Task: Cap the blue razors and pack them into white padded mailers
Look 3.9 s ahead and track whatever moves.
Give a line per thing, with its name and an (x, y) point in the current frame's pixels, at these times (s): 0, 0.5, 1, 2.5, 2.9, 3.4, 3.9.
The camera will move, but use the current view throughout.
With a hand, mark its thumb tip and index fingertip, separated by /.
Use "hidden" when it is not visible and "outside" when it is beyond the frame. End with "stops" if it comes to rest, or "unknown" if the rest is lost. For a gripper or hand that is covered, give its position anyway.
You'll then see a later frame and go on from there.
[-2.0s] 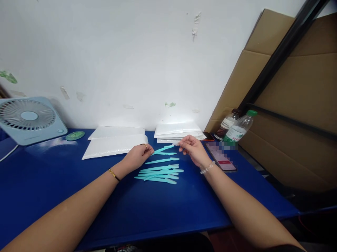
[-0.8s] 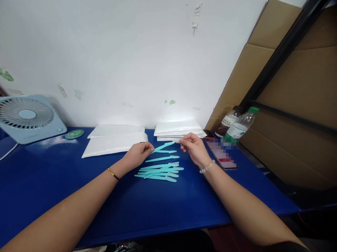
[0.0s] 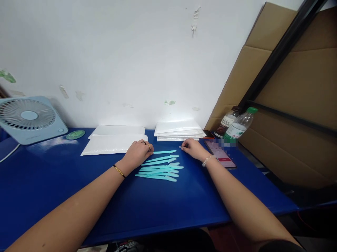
white padded mailer: (112, 145) (112, 145) (112, 145) (114, 146) (118, 154) (131, 159) (132, 156)
bunch of blue razors: (160, 170) (160, 170) (160, 170) (177, 137) (178, 141) (171, 151) (170, 153)
clear razor cap: (182, 148) (178, 150) (172, 153) hidden hidden hidden hidden
left hand: (152, 152)/(152, 153) (152, 150)/(150, 154) (158, 155)/(155, 153) (129, 156)/(126, 134) (139, 166)/(139, 150) (146, 166)/(152, 145) (148, 164)/(155, 145)
right hand: (183, 148)/(182, 148) (180, 150)/(178, 150) (173, 154)/(171, 153) (171, 145)/(172, 143) (178, 148)/(178, 146) (177, 157)/(178, 156) (180, 154)/(177, 152)

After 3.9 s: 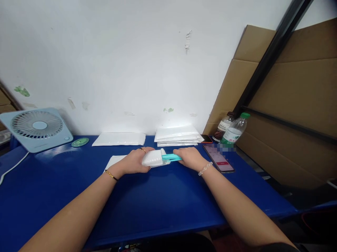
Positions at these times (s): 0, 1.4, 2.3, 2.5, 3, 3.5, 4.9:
white padded mailer: (134, 162) (137, 165) (131, 168) (130, 168) (139, 166) (144, 166) (160, 145)
bunch of blue razors: (170, 157) (167, 162) (168, 166) (167, 165) (171, 162) (172, 155) (175, 116)
left hand: (149, 168)/(156, 151) (157, 172)/(162, 154) (161, 179)/(161, 152) (161, 180)/(160, 150) (166, 151)/(164, 154) (166, 146)/(164, 149) (163, 114)/(161, 113)
right hand: (179, 158)/(177, 157) (172, 160)/(166, 156) (177, 141)/(172, 143) (181, 176)/(178, 162) (174, 166)/(174, 159) (179, 141)/(172, 138) (177, 114)/(175, 109)

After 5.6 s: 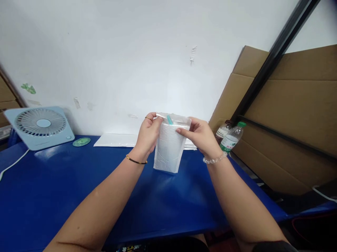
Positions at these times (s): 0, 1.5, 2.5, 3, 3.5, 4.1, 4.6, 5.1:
white padded mailer: (170, 144) (177, 152) (185, 158) (142, 127) (123, 137) (134, 138) stops
white padded mailer: (190, 141) (190, 141) (190, 141) (190, 141) (176, 136) (174, 138) (163, 136) (163, 129)
left hand: (163, 117)/(162, 116) (166, 128)/(171, 121) (187, 139)/(188, 140) (150, 125)/(154, 122) (137, 143)/(139, 135) (145, 115)/(150, 110) (163, 126)/(160, 117) (168, 122)/(162, 110)
right hand: (179, 129)/(179, 122) (187, 132)/(182, 126) (193, 140)/(189, 137) (193, 131)/(190, 124) (188, 138)/(185, 136) (182, 143)/(180, 142) (176, 150)/(173, 148) (175, 148)/(173, 154)

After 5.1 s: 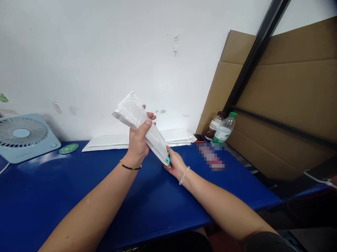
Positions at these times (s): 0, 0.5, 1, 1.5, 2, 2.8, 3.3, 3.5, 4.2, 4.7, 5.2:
white padded mailer: (143, 129) (79, 102) (110, 123) (134, 132) (139, 136) (112, 159) (93, 176) stops
bunch of blue razors: (168, 160) (169, 150) (163, 160) (162, 163) (162, 163) (162, 163) (169, 164) (167, 169) stops
left hand: (150, 121)/(144, 108) (87, 94)/(93, 86) (86, 97)/(109, 97) (116, 112)/(125, 114) (131, 121)/(136, 119) unknown
right hand: (166, 146)/(165, 152) (175, 141)/(177, 148) (171, 144)/(175, 153) (168, 147)/(170, 151) (163, 154)/(163, 152) (174, 153)/(183, 157) (172, 157)/(179, 162) (178, 151)/(177, 156) (184, 152)/(183, 153) (175, 151)/(173, 149) (183, 151)/(182, 151)

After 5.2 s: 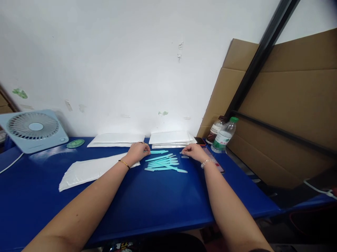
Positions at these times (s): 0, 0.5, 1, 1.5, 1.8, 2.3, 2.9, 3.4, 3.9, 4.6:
left hand: (150, 152)/(149, 151) (155, 154)/(155, 152) (153, 153)/(152, 153) (157, 156)/(157, 154) (157, 156)/(157, 157) (156, 155)/(156, 152) (152, 155)/(153, 154) (159, 161)/(160, 162) (157, 157)/(157, 156) (159, 162)/(158, 159)
right hand: (182, 153)/(181, 153) (170, 156)/(170, 156) (177, 153)/(177, 154) (173, 160)/(174, 158) (174, 157)/(175, 157) (175, 163)/(176, 161) (179, 157)/(180, 157) (172, 161)/(173, 161) (175, 170)/(175, 167) (179, 156)/(180, 157)

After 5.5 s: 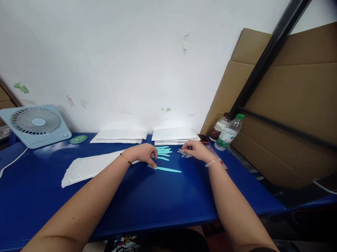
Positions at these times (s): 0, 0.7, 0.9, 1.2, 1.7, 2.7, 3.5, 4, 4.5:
blue razor: (166, 169) (184, 143) (186, 138) (179, 136) (157, 136) (162, 152) (161, 174) stops
clear razor cap: hidden hidden hidden (174, 160) (173, 160) (172, 148) (172, 175) stops
clear razor cap: hidden hidden hidden hidden hidden hidden (187, 151) (175, 159) (168, 160)
left hand: (155, 166)/(155, 160) (157, 154)/(155, 154) (164, 156)/(160, 155) (170, 151)/(169, 148) (158, 140)/(161, 147) (159, 155)/(155, 164) (159, 163)/(162, 162) (154, 160)/(152, 162) (154, 160)/(152, 162)
right hand: (182, 151)/(183, 151) (186, 148)/(186, 151) (190, 142)/(187, 145) (183, 142)/(180, 146) (175, 161)/(173, 158) (174, 142)/(175, 146) (188, 152)/(187, 153) (179, 161)/(178, 162) (172, 159)/(171, 161)

